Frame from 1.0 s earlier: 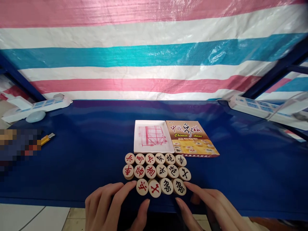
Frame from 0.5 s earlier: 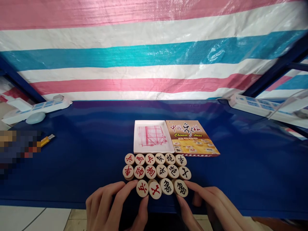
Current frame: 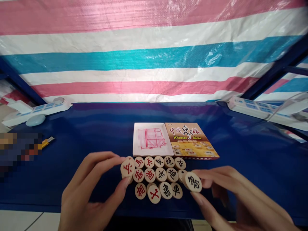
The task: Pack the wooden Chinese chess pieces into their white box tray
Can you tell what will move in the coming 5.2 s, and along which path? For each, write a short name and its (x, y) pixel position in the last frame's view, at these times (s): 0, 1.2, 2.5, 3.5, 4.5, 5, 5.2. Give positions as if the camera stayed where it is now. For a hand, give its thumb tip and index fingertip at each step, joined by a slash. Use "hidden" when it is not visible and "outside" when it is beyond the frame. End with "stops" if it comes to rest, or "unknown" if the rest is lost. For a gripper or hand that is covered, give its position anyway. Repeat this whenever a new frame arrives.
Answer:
red soldier (兵) wooden chess piece: (128, 168) (144, 135) (138, 149) stops
black elephant (象) wooden chess piece: (193, 182) (158, 134) (166, 148) stops
red advisor (士) wooden chess piece: (154, 194) (154, 194) (154, 194) (154, 194) (154, 194) (153, 178) (153, 172)
black elephant (象) wooden chess piece: (166, 191) (166, 191) (166, 191) (166, 191) (166, 191) (165, 176) (165, 170)
left hand: (120, 172)/(122, 161) (144, 139)/(148, 133) (140, 138)/(141, 147) (137, 131)/(140, 121) unknown
right hand: (199, 193)/(198, 176) (161, 139)/(155, 136) (168, 143)/(165, 149) (172, 127)/(165, 122) unknown

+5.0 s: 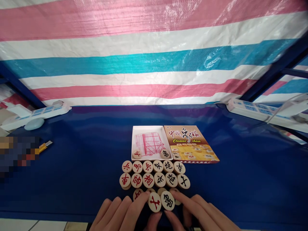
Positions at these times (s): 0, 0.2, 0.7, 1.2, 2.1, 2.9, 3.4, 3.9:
red advisor (士) wooden chess piece: (151, 178) (151, 172) (150, 161) (147, 143) (148, 153) (145, 144) (144, 150) (146, 153)
black elephant (象) wooden chess piece: (164, 182) (164, 176) (163, 159) (159, 142) (160, 152) (159, 145) (157, 150) (156, 153)

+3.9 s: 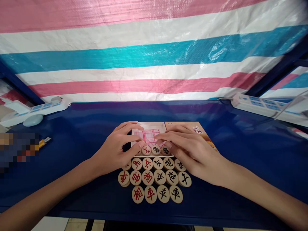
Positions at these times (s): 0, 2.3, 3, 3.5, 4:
red elephant (相) wooden chess piece: (138, 194) hidden (147, 142) (148, 146) (149, 147)
black chariot (車) wooden chess piece: (176, 194) hidden (160, 144) stops

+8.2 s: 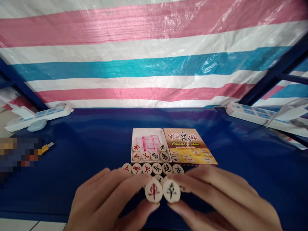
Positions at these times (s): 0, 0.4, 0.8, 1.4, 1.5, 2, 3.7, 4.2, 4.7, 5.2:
red chariot (車) wooden chess piece: (154, 191) (149, 144) (148, 148) (148, 149) (148, 149) (148, 151) (145, 146) stops
black soldier (卒) wooden chess piece: (171, 191) (160, 145) (158, 148) (158, 149) (158, 148) (159, 150) (153, 147) stops
red chariot (車) wooden chess piece: (125, 181) (125, 181) (125, 181) (125, 181) (125, 181) (125, 181) (125, 181) (124, 181) (125, 172) (147, 150)
black advisor (士) wooden chess piece: (182, 184) (182, 184) (182, 184) (182, 184) (182, 184) (182, 184) (182, 184) (184, 180) (186, 176) (157, 150)
left hand: (150, 183)/(151, 172) (146, 149)/(146, 141) (146, 153)/(146, 146) (146, 153)/(146, 146) (146, 154)/(145, 147) (147, 156)/(147, 148) (108, 186)/(105, 172) (125, 189)/(120, 175) (122, 182)/(122, 169) (148, 155)/(148, 146)
right hand: (179, 187)/(174, 172) (164, 152)/(161, 140) (164, 155)/(158, 143) (165, 156)/(158, 144) (165, 156)/(158, 144) (166, 158)/(159, 146) (201, 194)/(196, 180) unknown

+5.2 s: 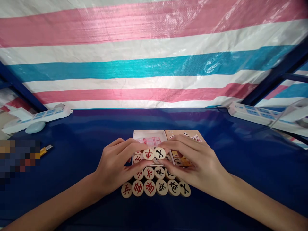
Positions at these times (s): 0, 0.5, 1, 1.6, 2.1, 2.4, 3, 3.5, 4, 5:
red chariot (車) wooden chess piece: (149, 154) (150, 156) (151, 158) (149, 156) (149, 157) (148, 158) (148, 161) (149, 161) (139, 138) (139, 143)
black advisor (士) wooden chess piece: (160, 153) (161, 158) (162, 159) (160, 157) (160, 158) (160, 159) (160, 161) (161, 161) (163, 138) (162, 143)
left hand: (150, 159)/(149, 150) (152, 163)/(149, 153) (153, 165)/(150, 155) (150, 164)/(149, 152) (150, 166)/(149, 152) (150, 167)/(148, 154) (150, 170)/(147, 156) (151, 170)/(148, 157) (140, 142)/(140, 136) (139, 144)/(142, 143)
right hand: (166, 160)/(161, 148) (166, 164)/(164, 153) (165, 166)/(162, 153) (167, 163)/(159, 150) (167, 166)/(160, 152) (167, 166)/(161, 153) (167, 169)/(162, 156) (167, 170)/(162, 156) (167, 144)/(165, 137) (166, 147)/(156, 142)

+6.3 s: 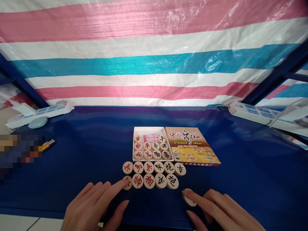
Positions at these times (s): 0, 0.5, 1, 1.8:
red soldier (兵) wooden chess piece: (127, 183) (124, 190) (135, 172) (150, 146)
left hand: (121, 198)/(125, 183) (123, 199)/(118, 180) unknown

